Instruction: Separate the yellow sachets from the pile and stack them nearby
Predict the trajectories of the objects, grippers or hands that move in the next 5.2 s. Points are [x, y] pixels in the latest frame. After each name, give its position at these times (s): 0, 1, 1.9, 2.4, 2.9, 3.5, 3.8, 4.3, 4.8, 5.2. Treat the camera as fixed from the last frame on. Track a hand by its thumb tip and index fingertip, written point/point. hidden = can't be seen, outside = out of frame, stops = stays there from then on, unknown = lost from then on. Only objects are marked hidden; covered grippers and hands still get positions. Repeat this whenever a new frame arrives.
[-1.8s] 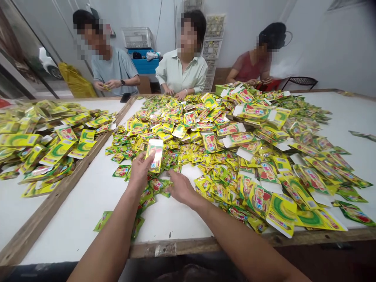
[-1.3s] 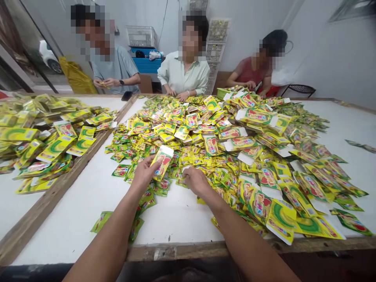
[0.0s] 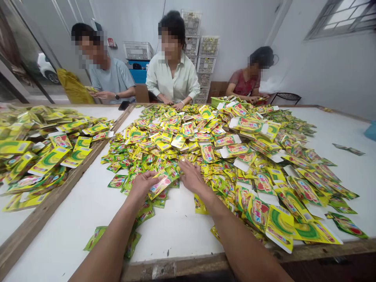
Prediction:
small yellow sachet: hidden hidden [188, 169] [194, 167] [180, 177] [179, 176] [178, 174] hidden hidden hidden
left hand: [166, 178]/[162, 176] [164, 178]/[160, 175] [166, 178]/[161, 176] [167, 179]/[163, 177] [170, 182]/[169, 177] [170, 182]/[169, 175] [171, 180]/[169, 173] [171, 182]/[170, 176] [170, 181]/[168, 175] [171, 178]/[168, 172]
right hand: [180, 173]/[177, 162] [189, 183]/[189, 186] [191, 173]/[183, 164] [189, 166]/[187, 165] [179, 178]/[179, 174] [176, 179]/[177, 172] [177, 174]/[181, 175] [176, 178]/[180, 180] [175, 178]/[177, 178] [175, 173]/[175, 177]

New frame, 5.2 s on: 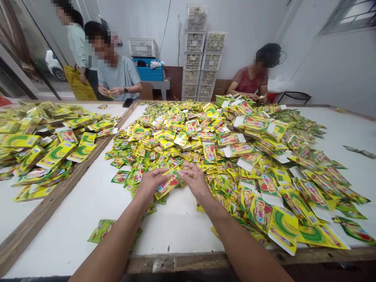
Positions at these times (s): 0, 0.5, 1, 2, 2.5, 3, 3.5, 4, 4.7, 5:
yellow carton with white flap: [168, 183] [171, 189] [29, 190] hidden hidden hidden hidden hidden hidden hidden
yellow carton with white flap: [209, 152] [209, 152] [210, 152] [158, 175] [154, 176] [171, 187] [170, 198] [164, 185] [174, 207] [178, 209]
left hand: [174, 175]/[171, 170] [179, 180]/[179, 175] [95, 158]/[78, 150] [162, 164]/[160, 163] [159, 162]/[158, 164] [177, 183]/[173, 178] [178, 191]/[176, 186] [169, 177]/[167, 175] [184, 201]/[183, 196] [186, 199]/[186, 199]
right hand: [178, 171]/[177, 174] [175, 176]/[174, 184] [207, 158]/[213, 148] [184, 189]/[182, 178] [187, 214]/[181, 200] [201, 201]/[194, 190] [199, 202]/[198, 199] [183, 207]/[181, 199] [192, 196]/[202, 199] [193, 195]/[199, 202]

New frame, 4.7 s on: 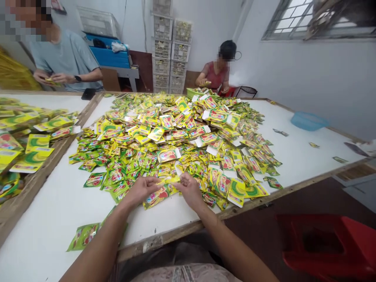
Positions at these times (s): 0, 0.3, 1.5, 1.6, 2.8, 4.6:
yellow carton with white flap: [157, 194] [162, 196] [156, 187] [155, 189] [161, 192] outside
small green sachet: hidden hidden [178, 189] [180, 183] [173, 178] hidden
left hand: [166, 188]/[164, 184] [168, 186]/[167, 186] [161, 178]/[158, 180] [161, 178]/[157, 181] [165, 183]/[168, 178] unknown
right hand: [172, 182]/[180, 183] [173, 181]/[179, 186] [179, 189]/[178, 190] [181, 182]/[180, 180] [169, 182]/[168, 170] [185, 171]/[180, 167]

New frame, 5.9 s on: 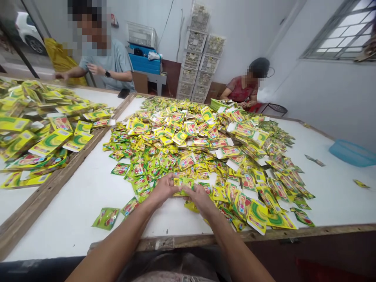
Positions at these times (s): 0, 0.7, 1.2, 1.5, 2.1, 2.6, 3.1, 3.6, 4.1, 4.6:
yellow carton with white flap: [187, 162] [182, 165] [176, 180] [178, 183] [176, 183] [173, 186] [173, 188] [173, 189] [173, 186] [64, 149]
small yellow-green sachet: [183, 185] [190, 176] [195, 169] [194, 171] [190, 175] [186, 179] hidden hidden hidden hidden
left hand: [186, 188]/[179, 179] [174, 172]/[168, 165] [180, 177]/[178, 175] [182, 178]/[179, 178] [183, 180]/[180, 176] [179, 179]/[178, 176] [181, 179]/[178, 177] [182, 181]/[180, 178] [180, 180]/[180, 175] [89, 153]/[68, 150]
right hand: [184, 183]/[182, 183] [189, 162]/[193, 161] [194, 169]/[202, 177] unknown

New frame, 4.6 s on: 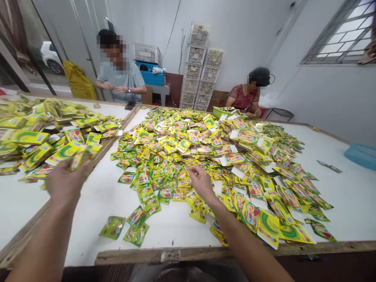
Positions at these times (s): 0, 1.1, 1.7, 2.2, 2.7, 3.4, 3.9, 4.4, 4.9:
yellow carton with white flap: hidden hidden hidden hidden [233, 159] [210, 177] [189, 193] [188, 189] [179, 190]
left hand: [100, 163]/[82, 161] [176, 188]/[169, 187] [178, 188]/[175, 185] [180, 189]/[175, 182] [179, 182]/[173, 182] [183, 186]/[181, 193] [179, 182]/[176, 188] [182, 184]/[183, 185] [182, 190]/[181, 183]
right hand: [189, 173]/[186, 171] [190, 190]/[190, 186] [184, 189]/[186, 187] [179, 190]/[178, 190] [230, 155]/[234, 156] unknown

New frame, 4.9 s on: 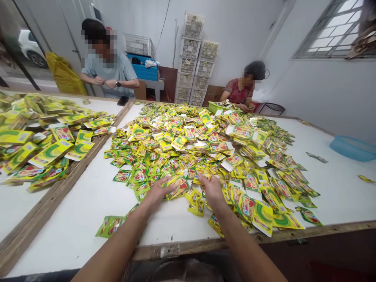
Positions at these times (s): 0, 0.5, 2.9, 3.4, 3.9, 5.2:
yellow carton with white flap: [246, 206] [246, 206] [247, 204] [218, 185] hidden [162, 193]
small yellow-green sachet: hidden hidden [219, 225] [219, 225] [218, 223] [203, 206]
right hand: [196, 173]/[194, 173] [192, 175]/[197, 177] [240, 206]/[247, 196] [217, 188]/[215, 180] [230, 226]/[221, 218] [204, 206]/[202, 205]

